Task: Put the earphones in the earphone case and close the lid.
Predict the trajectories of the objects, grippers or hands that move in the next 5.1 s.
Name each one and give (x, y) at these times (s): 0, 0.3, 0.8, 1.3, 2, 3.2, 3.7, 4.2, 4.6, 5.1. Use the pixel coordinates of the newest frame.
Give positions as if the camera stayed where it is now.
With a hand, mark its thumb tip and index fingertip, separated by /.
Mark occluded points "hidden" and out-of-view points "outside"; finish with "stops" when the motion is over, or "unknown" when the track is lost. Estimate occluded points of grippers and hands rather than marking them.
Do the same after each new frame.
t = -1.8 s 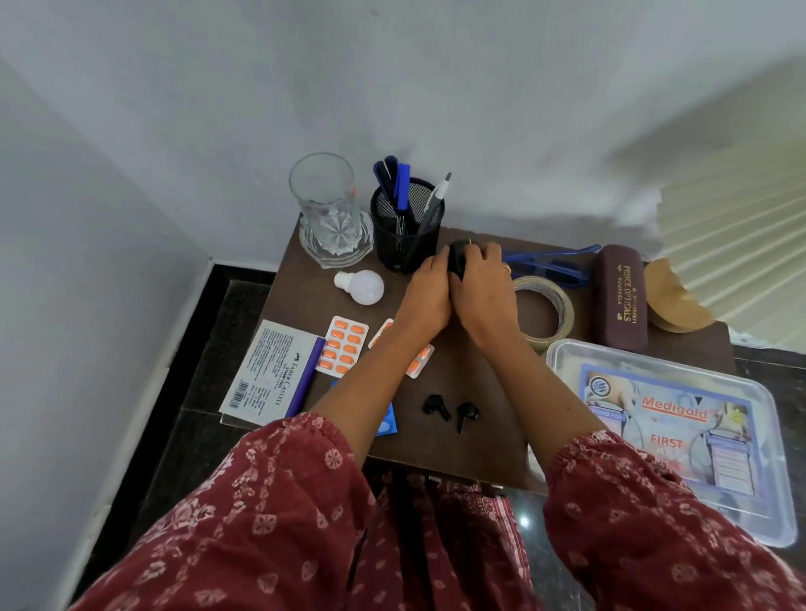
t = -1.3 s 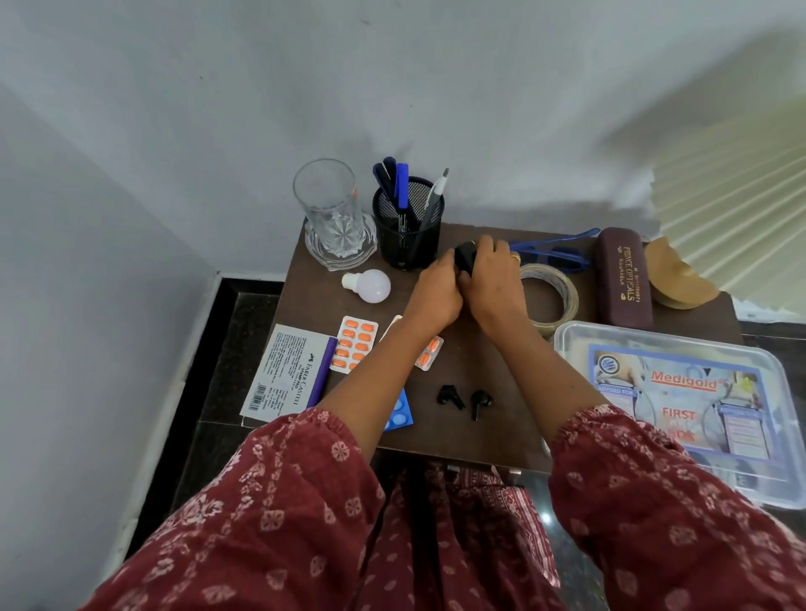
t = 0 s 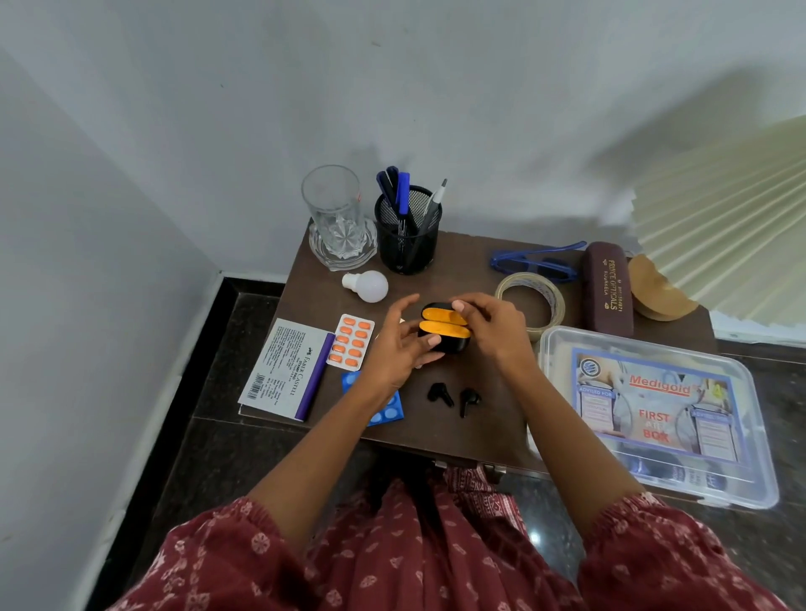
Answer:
black earphone case: (445, 329) (439, 333) (427, 375) (423, 376) (425, 371) (409, 357) (419, 355) stops
black earbud: (469, 399) (469, 399) (466, 401) (479, 376) (447, 362) (423, 355) (434, 354) (441, 352) stops
black earbud: (440, 393) (440, 393) (440, 393) (440, 393) (440, 393) (442, 390) (440, 338) (414, 340) stops
left hand: (439, 337)/(423, 297) (433, 343)/(427, 304) (421, 385)/(417, 343) (416, 389)/(407, 346) (427, 381)/(417, 339) (405, 370)/(391, 329) (416, 367)/(404, 326) (420, 367)/(411, 325) stops
right hand: (458, 299)/(449, 298) (460, 304)/(456, 302) (464, 390)/(470, 380) (475, 368)/(482, 363) (442, 362)/(445, 350) (440, 395)/(434, 376) (444, 348)/(444, 329) (419, 344)/(418, 333) (420, 348)/(417, 339) (423, 353)/(423, 350)

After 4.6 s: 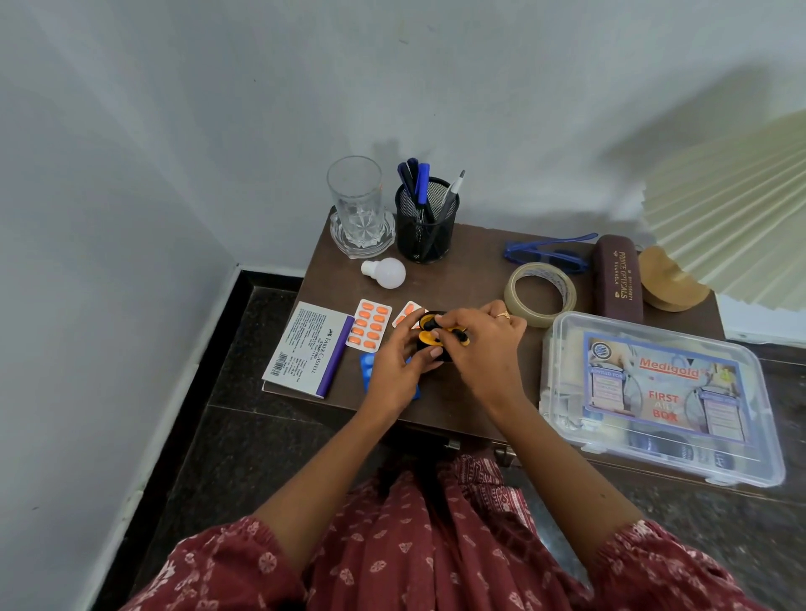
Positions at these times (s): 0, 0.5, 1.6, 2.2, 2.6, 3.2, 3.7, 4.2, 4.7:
black earphone case: (440, 335) (441, 334) (444, 328) (449, 325) (453, 310) (465, 258) (469, 253) stops
left hand: (436, 348)/(424, 310) (440, 347)/(426, 310) (438, 329)/(435, 303) (444, 321)/(443, 300) (445, 293)/(429, 276) (455, 283)/(449, 250) (465, 276)/(455, 243) (467, 266)/(456, 247) (471, 269)/(455, 241)
right hand: (437, 328)/(435, 320) (440, 334)/(440, 331) (467, 319)/(457, 298) (470, 322)/(461, 306) (465, 311)/(469, 296) (479, 267)/(486, 248) (478, 263)/(486, 248) (482, 257)/(484, 247) (481, 257)/(480, 250)

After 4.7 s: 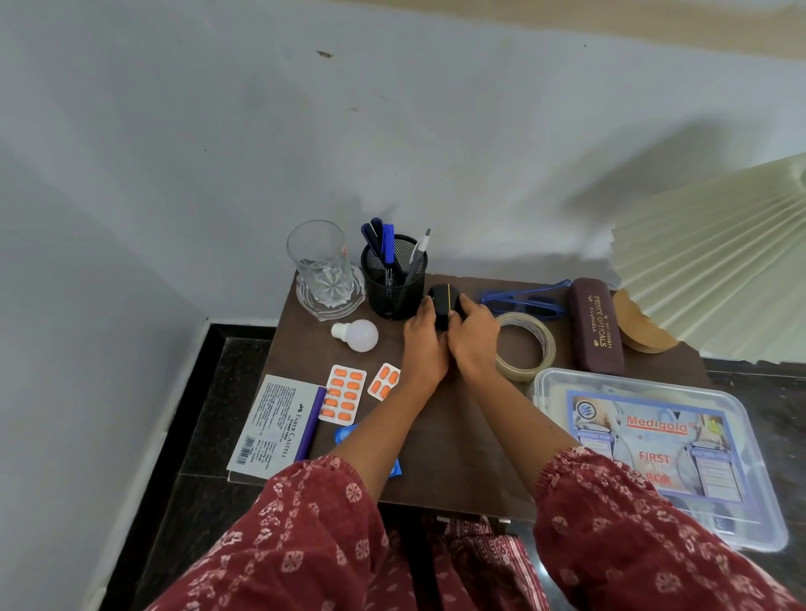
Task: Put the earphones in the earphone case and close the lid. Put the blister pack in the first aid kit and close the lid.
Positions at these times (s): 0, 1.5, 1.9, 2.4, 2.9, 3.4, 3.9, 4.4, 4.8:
clear plastic first aid box: (656, 457) (656, 457) (656, 457) (648, 467) (569, 470) (524, 459) (531, 485) (530, 482) (532, 489)
left hand: (446, 324)/(428, 294) (458, 365)/(456, 338) (524, 441)/(514, 405) (562, 482)/(561, 444) (474, 485)/(476, 452) (428, 470)/(426, 435) (485, 540)/(470, 476) (459, 505)/(459, 472) (458, 505)/(459, 470)
right hand: (456, 312)/(453, 303) (483, 347)/(468, 327) (633, 416)/(613, 390) (730, 486)/(744, 455) (653, 483)/(664, 448) (605, 469)/(615, 437) (583, 558)/(585, 496) (585, 529)/(592, 504) (586, 529)/(590, 500)

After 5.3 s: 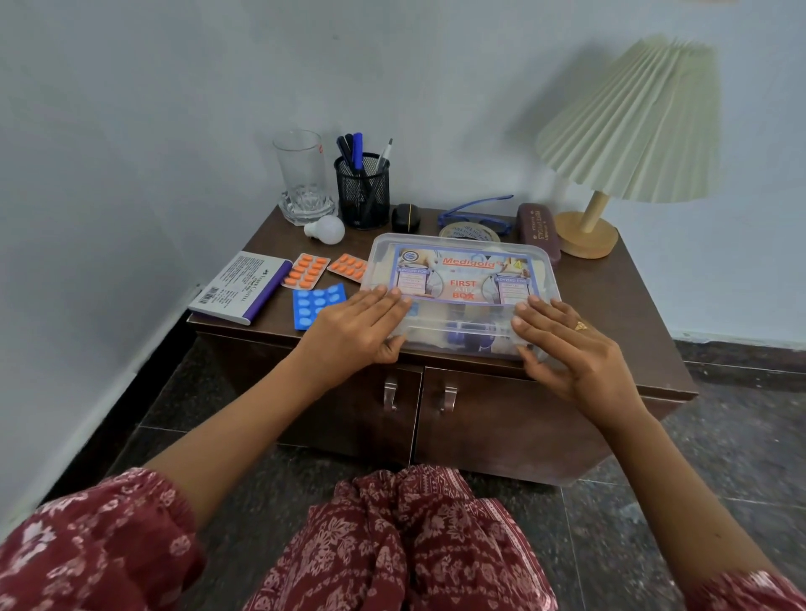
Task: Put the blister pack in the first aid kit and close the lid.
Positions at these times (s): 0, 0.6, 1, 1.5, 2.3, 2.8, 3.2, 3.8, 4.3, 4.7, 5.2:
blue blister pack: (319, 306) (319, 306) (319, 306) (319, 306) (319, 306) (319, 306) (319, 306) (306, 306) (383, 274) (401, 294) (396, 299)
left hand: (401, 326)/(402, 299) (402, 262)/(400, 241) (391, 162)/(382, 136) (380, 204)/(387, 202) (384, 217)/(371, 197) (288, 269)/(293, 251) (288, 299)/(286, 285) (299, 299)/(301, 285) (364, 265)/(363, 247) (389, 288)/(381, 262) (375, 275)/(370, 256)
right hand: (520, 343)/(515, 319) (544, 278)/(552, 256) (574, 209)/(595, 192) (540, 235)/(546, 206) (564, 238)/(568, 224) (390, 230)/(368, 227) (309, 294)/(311, 272) (313, 301)/(310, 272) (404, 268)/(394, 234) (417, 299)/(410, 261) (412, 276)/(408, 252)

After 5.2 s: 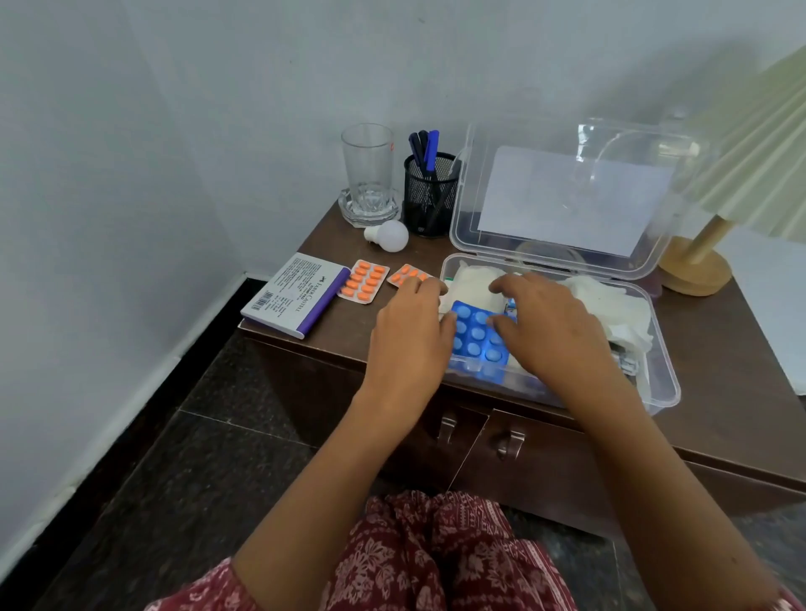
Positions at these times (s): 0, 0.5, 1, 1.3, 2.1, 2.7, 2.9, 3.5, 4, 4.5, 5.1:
orange pill blister pack: (409, 277) (409, 277) (413, 277) (414, 277) (408, 271) (443, 234) (503, 263) (546, 338) (540, 348) stops
left hand: (451, 302)/(446, 277) (400, 291)/(391, 276) (405, 284)/(397, 271) (405, 281)/(395, 267) (405, 269)/(397, 249) (433, 232)/(419, 202) (484, 264)/(488, 232) (521, 333)/(523, 294) (532, 332)/(522, 295) (441, 284)/(427, 259) (358, 264)/(355, 245)
right hand: (494, 308)/(489, 276) (412, 269)/(416, 257) (410, 270)/(418, 252) (408, 273)/(419, 260) (399, 263)/(382, 242) (434, 227)/(422, 202) (491, 252)/(485, 228) (546, 326)/(543, 297) (542, 329)/(546, 305) (480, 248)/(468, 245) (387, 274)/(383, 274)

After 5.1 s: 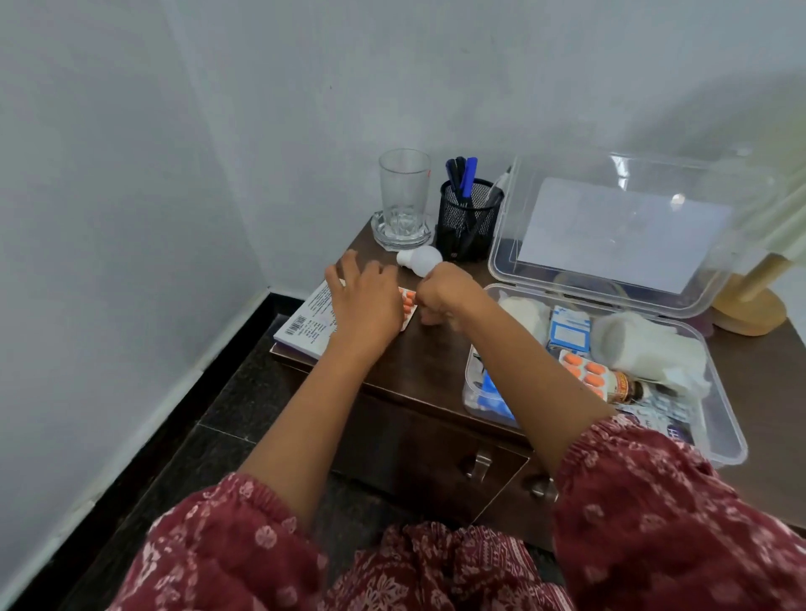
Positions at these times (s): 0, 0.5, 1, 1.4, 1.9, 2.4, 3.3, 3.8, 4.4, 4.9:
clear plastic first aid box: (602, 362) (602, 362) (602, 362) (602, 362) (602, 362) (602, 362) (595, 365) (612, 375) (618, 389) (614, 385)
orange pill blister pack: (405, 305) (411, 301) (422, 294) (486, 280) (622, 355) (627, 390) (622, 398) stops
left hand: (392, 291)/(389, 271) (402, 303)/(397, 289) (416, 284)/(423, 258) (465, 265)/(476, 236) (615, 339)/(601, 302) (628, 374)/(609, 339) (521, 194)/(501, 165) (492, 195)/(509, 206) (497, 305)/(500, 289) (552, 387)/(528, 346)
right hand: (421, 301)/(416, 300) (424, 297)/(416, 291) (426, 291)/(414, 293) (495, 270)/(491, 246) (645, 349)/(628, 313) (650, 382)/(633, 338) (754, 204)/(771, 135) outside/(788, 216) (755, 414)/(730, 385) (702, 457)/(679, 416)

